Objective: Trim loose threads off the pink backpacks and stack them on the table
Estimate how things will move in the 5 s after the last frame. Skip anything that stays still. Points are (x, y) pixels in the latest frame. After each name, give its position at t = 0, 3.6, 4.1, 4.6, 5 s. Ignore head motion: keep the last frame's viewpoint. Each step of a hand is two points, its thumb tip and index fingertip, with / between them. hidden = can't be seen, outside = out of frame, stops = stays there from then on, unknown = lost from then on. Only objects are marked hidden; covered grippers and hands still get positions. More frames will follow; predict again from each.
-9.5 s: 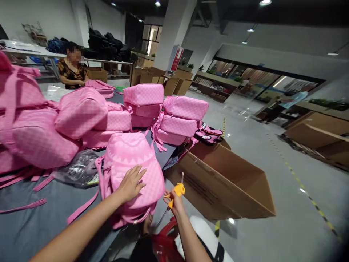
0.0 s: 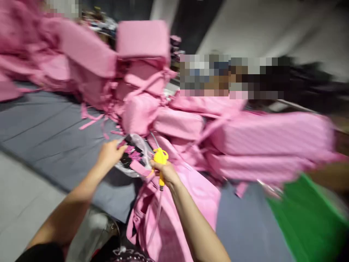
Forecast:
pink shark-print backpack: (8, 87) (8, 87) (2, 93) (4, 96) (31, 105)
yellow air blow gun with hose: (160, 159) outside outside outside outside
clear plastic bag of small parts: (134, 155) hidden hidden hidden (51, 109)
left hand: (131, 146)/(128, 147) outside outside outside outside
right hand: (150, 165)/(153, 163) outside unknown

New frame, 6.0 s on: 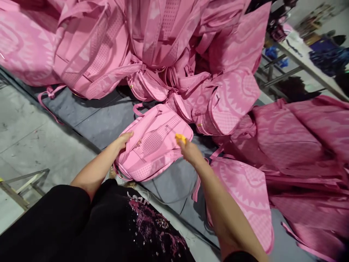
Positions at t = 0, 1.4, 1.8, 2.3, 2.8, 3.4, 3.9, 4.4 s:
pink shark-print backpack: (153, 142) (157, 140) (159, 143) (165, 147) (169, 147) (169, 144) stops
yellow air blow gun with hose: (181, 138) (206, 148) (201, 181) (204, 187) (179, 203) (165, 189) (166, 185) hidden
left hand: (138, 131)/(140, 137) (151, 149)/(151, 135) (153, 181)/(159, 165) (168, 165)/(166, 165) (150, 153)/(147, 148) (142, 147)/(150, 153) (142, 144)/(151, 151) (142, 142)/(153, 150)
right hand: (176, 141)/(175, 145) (194, 157)/(197, 158) (207, 176)/(204, 174) (213, 184)/(210, 181) (180, 210)/(180, 209) (163, 195)/(164, 193) (164, 189)/(168, 187) unknown

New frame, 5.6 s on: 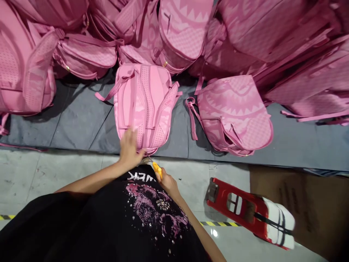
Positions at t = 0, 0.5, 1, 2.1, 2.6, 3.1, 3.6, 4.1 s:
pink shark-print backpack: (144, 107) (164, 107) (137, 112) (151, 117) (146, 112) (149, 113) (152, 108) (150, 105)
yellow air blow gun with hose: (157, 170) (174, 175) (164, 177) hidden hidden (171, 144) (172, 147) (180, 142)
left hand: (142, 145)/(141, 132) (168, 126)/(165, 100) (136, 159)/(136, 155) (182, 138)/(173, 138) (136, 92)/(133, 103) (143, 92)/(139, 103) (152, 92)/(146, 101) (152, 97)/(148, 102)
right hand: (157, 173)/(158, 172) (169, 177)/(169, 168) (162, 179)/(159, 175) unknown

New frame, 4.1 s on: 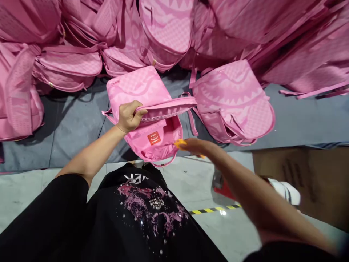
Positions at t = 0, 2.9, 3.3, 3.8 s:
pink shark-print backpack: (145, 113) (249, 90) (265, 109) (265, 109)
pink shark-print backpack: (166, 31) (166, 31) (166, 31) (178, 5)
yellow air blow gun with hose: (181, 144) (334, 169) hidden hidden
left hand: (146, 109)/(142, 112) (243, 115)/(230, 110) (177, 82)/(176, 59) (184, 61)/(177, 64)
right hand: (173, 147)/(181, 147) (334, 155)/(313, 153) unknown

